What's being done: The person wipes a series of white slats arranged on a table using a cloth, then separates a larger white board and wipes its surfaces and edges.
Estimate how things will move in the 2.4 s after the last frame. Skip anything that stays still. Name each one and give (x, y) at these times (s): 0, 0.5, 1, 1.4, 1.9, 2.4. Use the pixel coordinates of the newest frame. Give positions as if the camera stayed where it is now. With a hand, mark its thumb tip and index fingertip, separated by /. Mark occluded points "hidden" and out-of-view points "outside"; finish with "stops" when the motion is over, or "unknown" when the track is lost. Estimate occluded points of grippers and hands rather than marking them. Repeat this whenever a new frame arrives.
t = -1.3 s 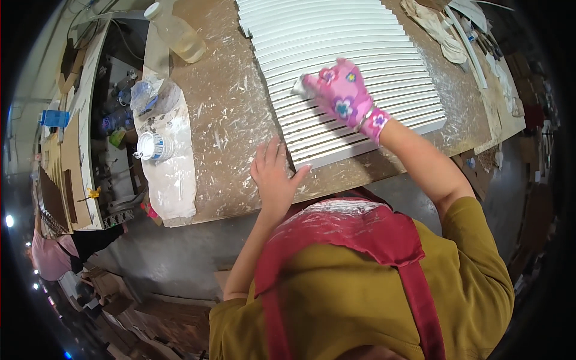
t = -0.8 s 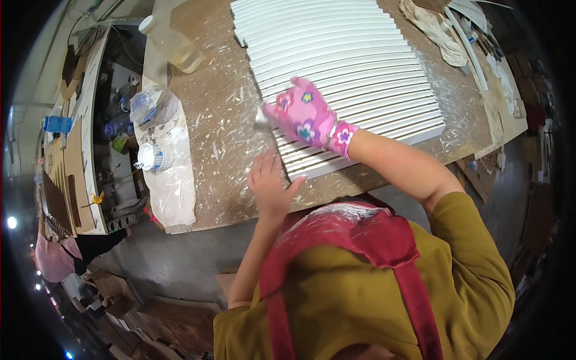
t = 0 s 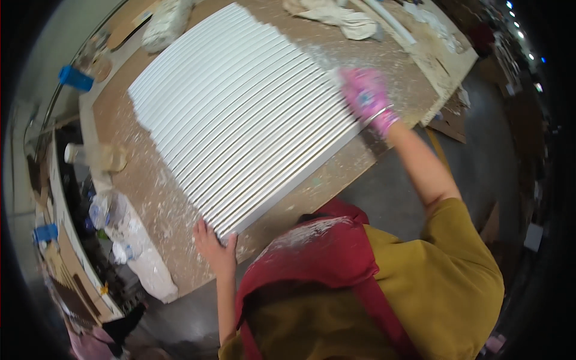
small white wiping cloth: (335, 77) (181, 155) (168, 160) (161, 154) (249, 81) (336, 53)
left hand: (233, 236)/(208, 224) (241, 230)/(216, 217) (246, 227)/(219, 216) (246, 227)/(219, 216) (235, 233)/(210, 219) (232, 235)/(205, 223)
right hand: (344, 80)/(343, 76) (199, 151)/(186, 146) (178, 152)/(174, 149) (168, 142)/(170, 138) (248, 85)/(251, 95) (333, 65)/(335, 58)

